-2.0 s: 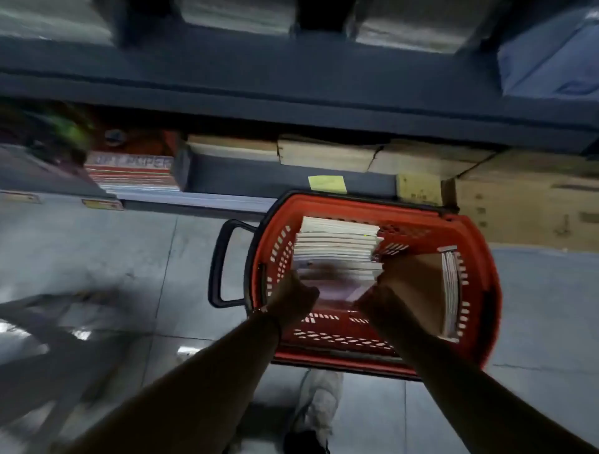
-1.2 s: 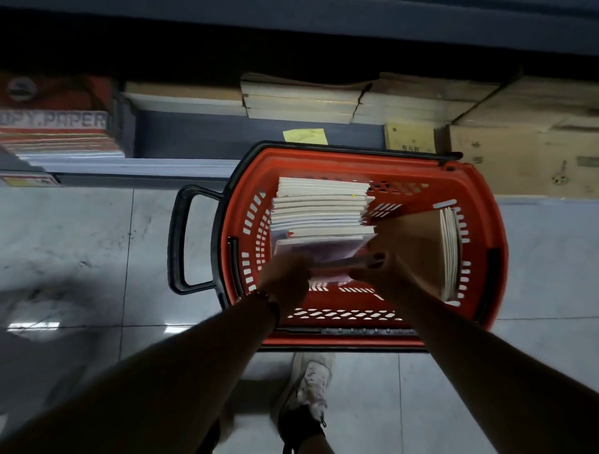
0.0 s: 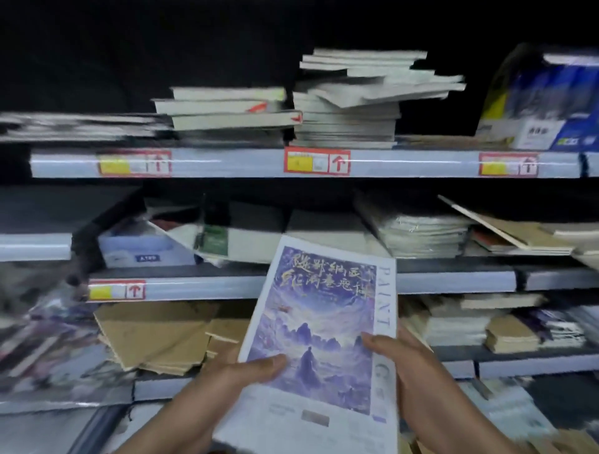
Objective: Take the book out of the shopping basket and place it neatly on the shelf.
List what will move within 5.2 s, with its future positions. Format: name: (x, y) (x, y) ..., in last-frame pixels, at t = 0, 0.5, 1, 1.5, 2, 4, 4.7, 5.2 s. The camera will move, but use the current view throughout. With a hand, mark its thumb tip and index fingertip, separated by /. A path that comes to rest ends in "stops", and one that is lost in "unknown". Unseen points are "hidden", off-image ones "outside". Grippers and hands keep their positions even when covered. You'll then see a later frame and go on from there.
purple mountain-cover painting book: (316, 346) (277, 252) (224, 124) (197, 42) (225, 84) hidden hidden hidden
purple figure-cover painting book: hidden hidden hidden hidden hidden outside outside (321, 401)

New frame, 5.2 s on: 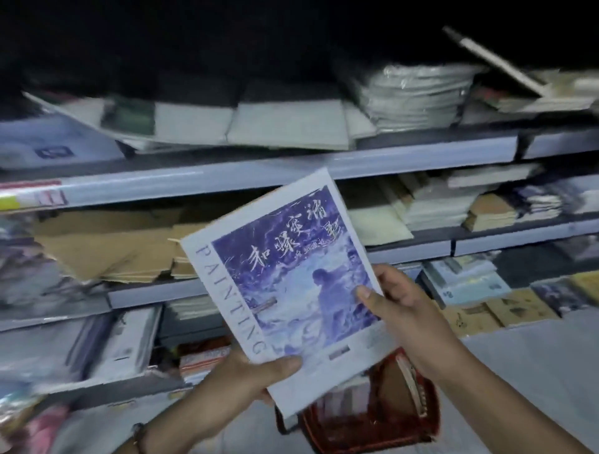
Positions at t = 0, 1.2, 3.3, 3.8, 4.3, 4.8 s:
purple figure-cover painting book: (290, 292) outside hidden hidden hidden hidden
thick twin-pagoda cover book: (346, 386) (346, 386) (346, 386) (347, 399) (352, 387) (360, 300)
left hand: (303, 365)/(304, 343) outside (336, 407)/(328, 401) (339, 412)/(334, 395) (339, 397)/(336, 383) (338, 340)/(332, 332)
right hand: (358, 288)/(351, 286) outside (369, 402)/(365, 391) (367, 403)/(365, 398) (373, 384)/(369, 382) (405, 251)/(400, 256)

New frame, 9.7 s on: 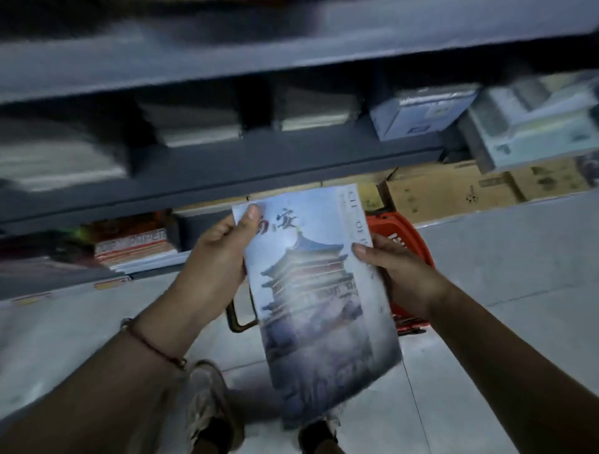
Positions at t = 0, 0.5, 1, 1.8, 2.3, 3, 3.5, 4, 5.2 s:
blue bell-tower cover book: hidden hidden hidden hidden hidden (312, 286) (312, 286) (311, 281) outside

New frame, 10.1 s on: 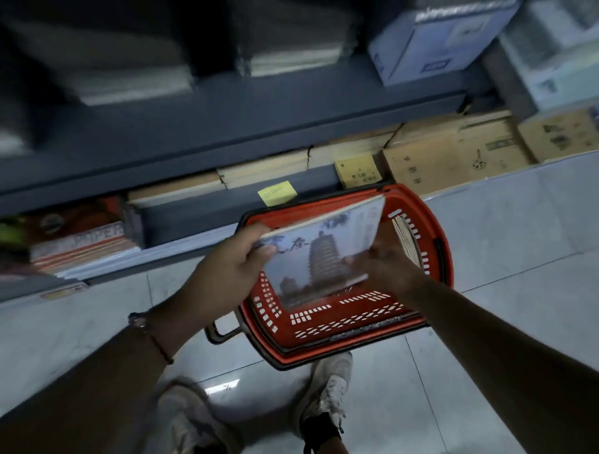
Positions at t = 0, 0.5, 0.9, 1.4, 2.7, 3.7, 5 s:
pale purple illustrated book: hidden hidden (295, 278) (295, 278) (295, 278) (295, 278) (318, 291)

